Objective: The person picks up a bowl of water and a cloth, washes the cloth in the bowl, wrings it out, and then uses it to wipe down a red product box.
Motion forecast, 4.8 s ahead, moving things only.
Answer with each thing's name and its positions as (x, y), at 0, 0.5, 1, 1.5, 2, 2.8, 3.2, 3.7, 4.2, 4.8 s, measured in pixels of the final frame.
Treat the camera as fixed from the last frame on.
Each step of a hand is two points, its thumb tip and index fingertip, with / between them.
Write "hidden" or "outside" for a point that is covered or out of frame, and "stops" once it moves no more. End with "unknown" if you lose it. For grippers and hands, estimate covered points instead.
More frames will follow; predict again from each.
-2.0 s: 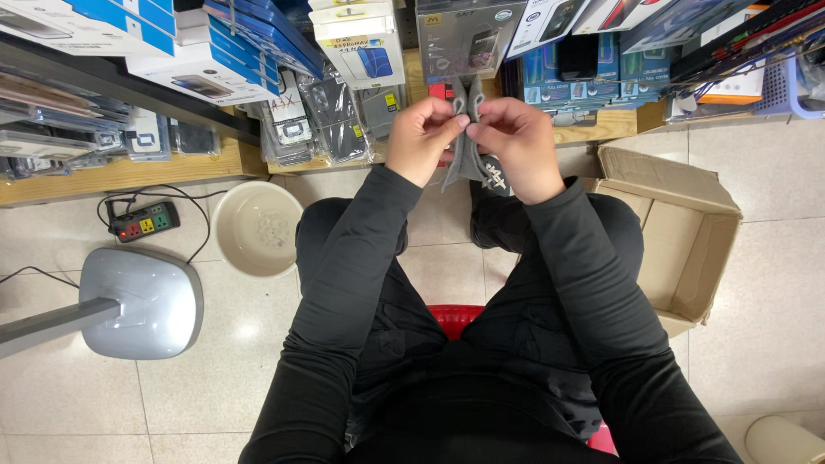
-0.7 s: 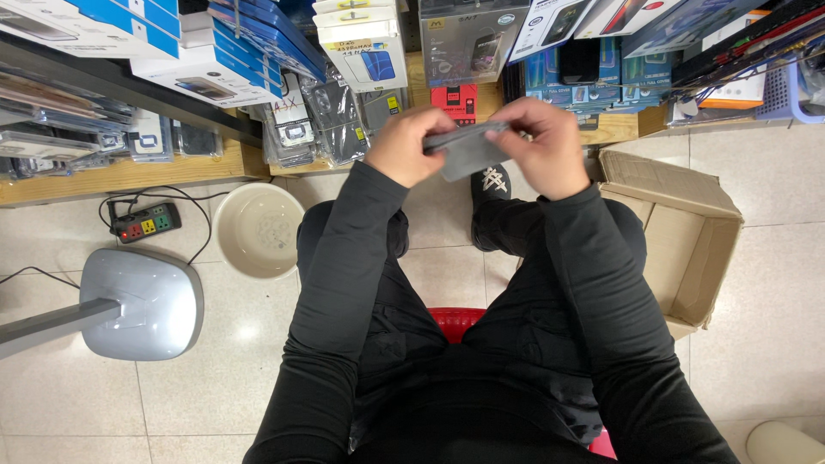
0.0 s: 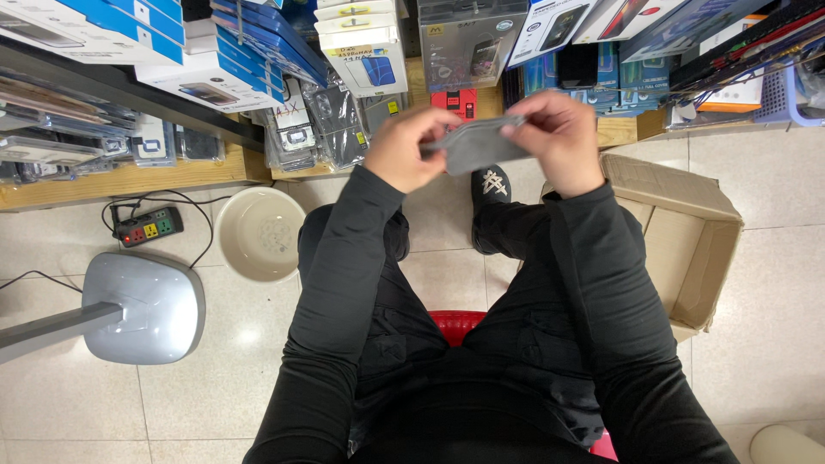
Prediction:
gray cloth: (478, 143) (477, 161) (467, 155) (452, 134) (453, 138) (463, 153) (460, 133) (465, 134) (484, 128) (586, 80)
left hand: (442, 152)/(460, 125) (474, 166)/(458, 152) (469, 143)/(458, 152) (443, 127)/(421, 136) (428, 117)/(429, 104) (461, 124)/(458, 127) (460, 123)/(452, 110) (445, 105)/(446, 108) (447, 99)/(443, 102) (447, 140)/(424, 157)
right hand: (501, 125)/(507, 116) (480, 155)/(483, 140) (483, 157)/(491, 127) (479, 156)/(488, 136) (494, 131)/(514, 115) (515, 99)/(522, 84) (427, 169)/(437, 116) (489, 119)/(466, 106) (516, 87)/(505, 86) (638, 51)/(619, 57)

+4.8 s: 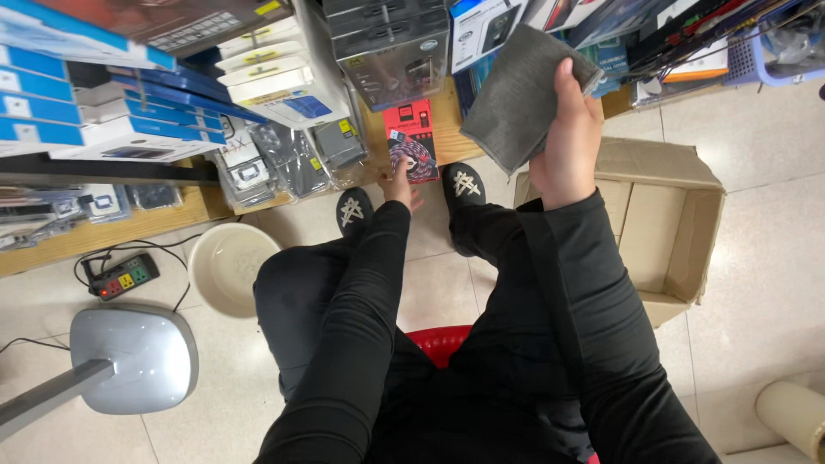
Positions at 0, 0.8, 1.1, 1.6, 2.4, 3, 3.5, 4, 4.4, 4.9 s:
gray cloth: (522, 101) (503, 104) (497, 110) (494, 126) (393, 158) (343, 217) (459, 140) (393, 174) (355, 247) (464, 137)
red cable product box: (411, 142) (389, 150) (390, 163) (419, 160) (419, 195) (326, 145) (368, 178) (411, 213) (315, 165) (369, 181)
left hand: (404, 157)/(386, 174) (381, 170)/(384, 179) (400, 183)/(393, 192) (417, 213)/(384, 155) (390, 183)/(421, 167) (253, 146)/(340, 116) (343, 188)/(355, 124) (378, 190)/(404, 153) (241, 160)/(331, 147) (341, 194)/(355, 126)
right hand: (569, 69)/(554, 70) (543, 69)/(528, 71) (531, 74)/(522, 77) (477, 109)/(468, 96) (359, 227)/(380, 131) (333, 285)/(305, 226) (494, 142)/(465, 105) (367, 252)/(366, 152) (342, 311)/(310, 260) (489, 166)/(464, 116)

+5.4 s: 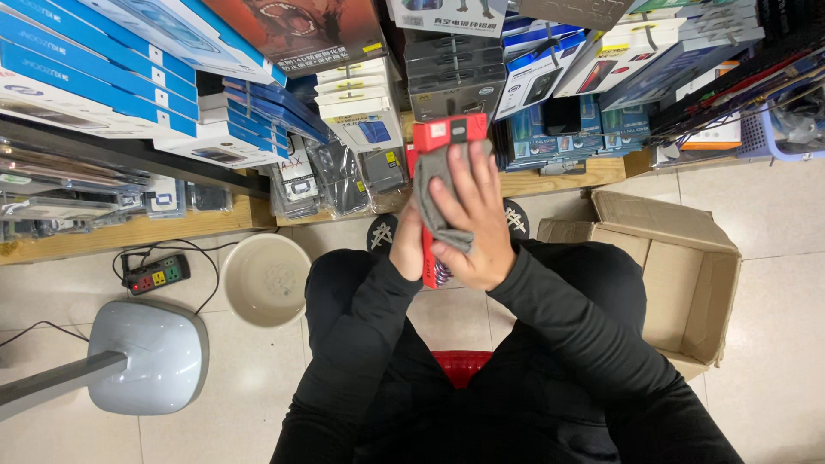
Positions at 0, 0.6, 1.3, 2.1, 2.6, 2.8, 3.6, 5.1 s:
gray cloth: (445, 193) (412, 244) (457, 187) (449, 251) (522, 168) (476, 215) (514, 193) (515, 183)
red cable product box: (450, 200) (352, 165) (459, 209) (349, 168) (467, 231) (444, 214) (434, 200) (455, 206)
left hand: (417, 195)/(446, 163) (305, 163)/(342, 141) (428, 204)/(451, 168) (293, 160)/(334, 135) (430, 197)/(432, 162) (397, 182)/(411, 160) (400, 181)/(381, 137) (419, 198)/(425, 158)
right hand: (431, 255)/(429, 186) (441, 275)/(403, 241) (439, 251)/(438, 182) (476, 264)/(432, 217) (555, 220)/(507, 143) (503, 276)/(454, 207) (566, 196)/(510, 143) (531, 191)/(506, 132)

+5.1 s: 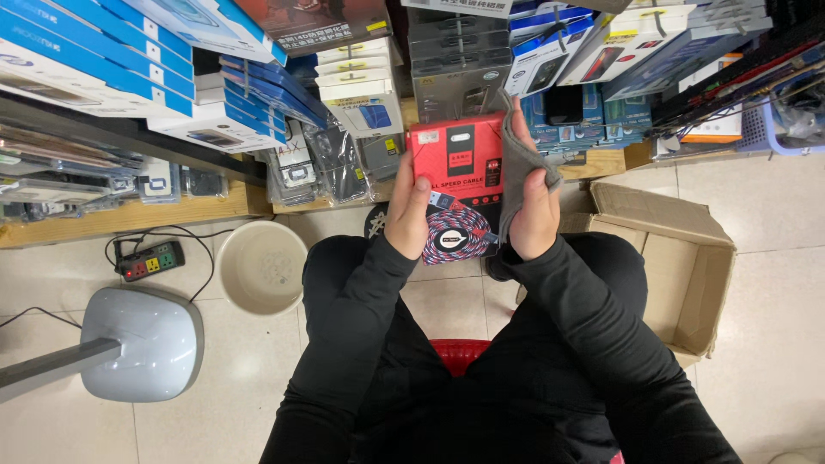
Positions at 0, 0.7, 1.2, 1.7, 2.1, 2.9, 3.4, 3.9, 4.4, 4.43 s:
gray cloth: (521, 165) (456, 208) (457, 208) (477, 168) (418, 219) (520, 175) (471, 185) (434, 252) (503, 165) (499, 167)
red cable product box: (458, 189) (352, 148) (335, 146) (471, 222) (411, 165) (463, 195) (454, 197) (381, 158) (463, 203) (464, 203)
left hand: (422, 180)/(427, 140) (295, 153)/(320, 121) (289, 152)/(317, 117) (439, 180)/(469, 166) (364, 146)/(426, 140) (475, 179)/(447, 129) (439, 169)/(435, 131) (365, 140)/(360, 121) (482, 193)/(441, 142) (482, 194)/(442, 142)
right hand: (537, 173)/(512, 112) (465, 194)/(440, 170) (489, 170)/(469, 178) (449, 230)/(463, 143) (401, 277)/(383, 221) (537, 196)/(506, 144) (456, 234)/(446, 175) (442, 289)/(413, 252) (525, 212)/(487, 151) (510, 214)/(481, 151)

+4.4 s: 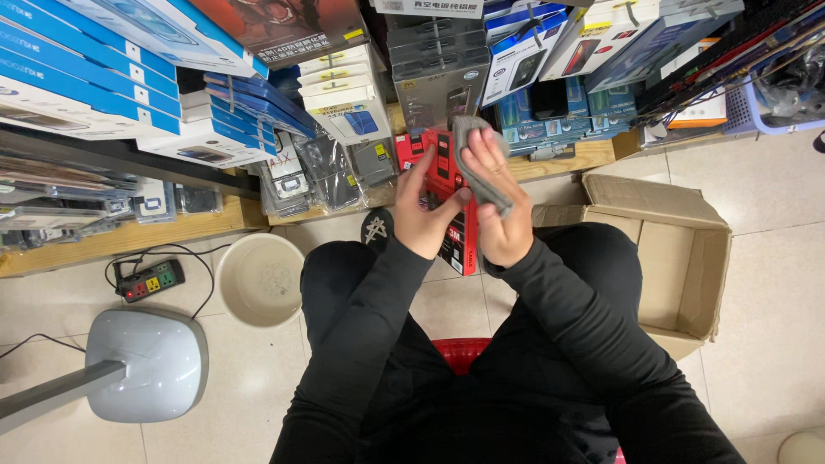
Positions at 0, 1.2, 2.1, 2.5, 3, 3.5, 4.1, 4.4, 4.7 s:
gray cloth: (480, 165) (444, 244) (458, 229) (431, 255) (404, 247) (429, 217) (446, 220) (450, 229) (464, 208)
red cable product box: (451, 202) (359, 188) (388, 224) (307, 199) (368, 176) (356, 179) (357, 186) (347, 194) (383, 222)
left hand: (468, 192)/(426, 145) (317, 228)/(311, 170) (331, 267)/(310, 212) (294, 240)/(268, 188) (288, 187)/(299, 151) (287, 186)/(311, 146) (304, 215)/(299, 172) (326, 222)/(313, 168) (337, 249)/(328, 192)
right hand: (493, 210)/(462, 151) (473, 205)/(438, 196) (478, 197)/(439, 185) (448, 226)/(421, 212) (399, 295)/(390, 235) (432, 247)/(421, 199) (467, 221)/(446, 198) (470, 200)/(424, 172) (494, 189)/(455, 170)

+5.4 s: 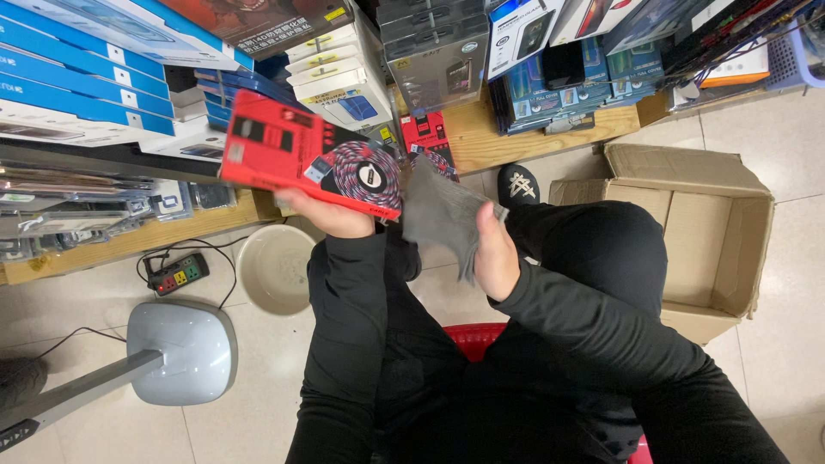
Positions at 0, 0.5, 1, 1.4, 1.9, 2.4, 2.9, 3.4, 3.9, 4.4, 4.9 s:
gray cloth: (445, 217) (452, 181) (523, 134) (518, 158) (504, 188) (521, 174) (500, 178) (492, 172) (491, 182) (465, 194) (471, 200)
red cable product box: (313, 157) (457, 197) (475, 218) (462, 209) (454, 218) (467, 220) (462, 202) (453, 193) (411, 157) (389, 163) (399, 167)
left hand: (268, 195)/(275, 139) (407, 171)/(439, 142) (456, 219)/(482, 172) (459, 252)/(466, 174) (470, 263)/(456, 188) (481, 255)/(471, 201) (465, 221)/(460, 182) (460, 218)/(450, 169) (432, 183)/(393, 140) (425, 179)/(411, 152) (437, 177)/(413, 156)
right hand: (488, 213)/(458, 197) (428, 248)/(415, 185) (558, 131)/(534, 88) (562, 179)/(495, 126) (568, 224)/(475, 182) (579, 186)/(495, 141) (541, 220)/(477, 154) (515, 194)/(460, 147) (540, 184)/(507, 158) (446, 239)/(444, 170) (458, 232)/(453, 170)

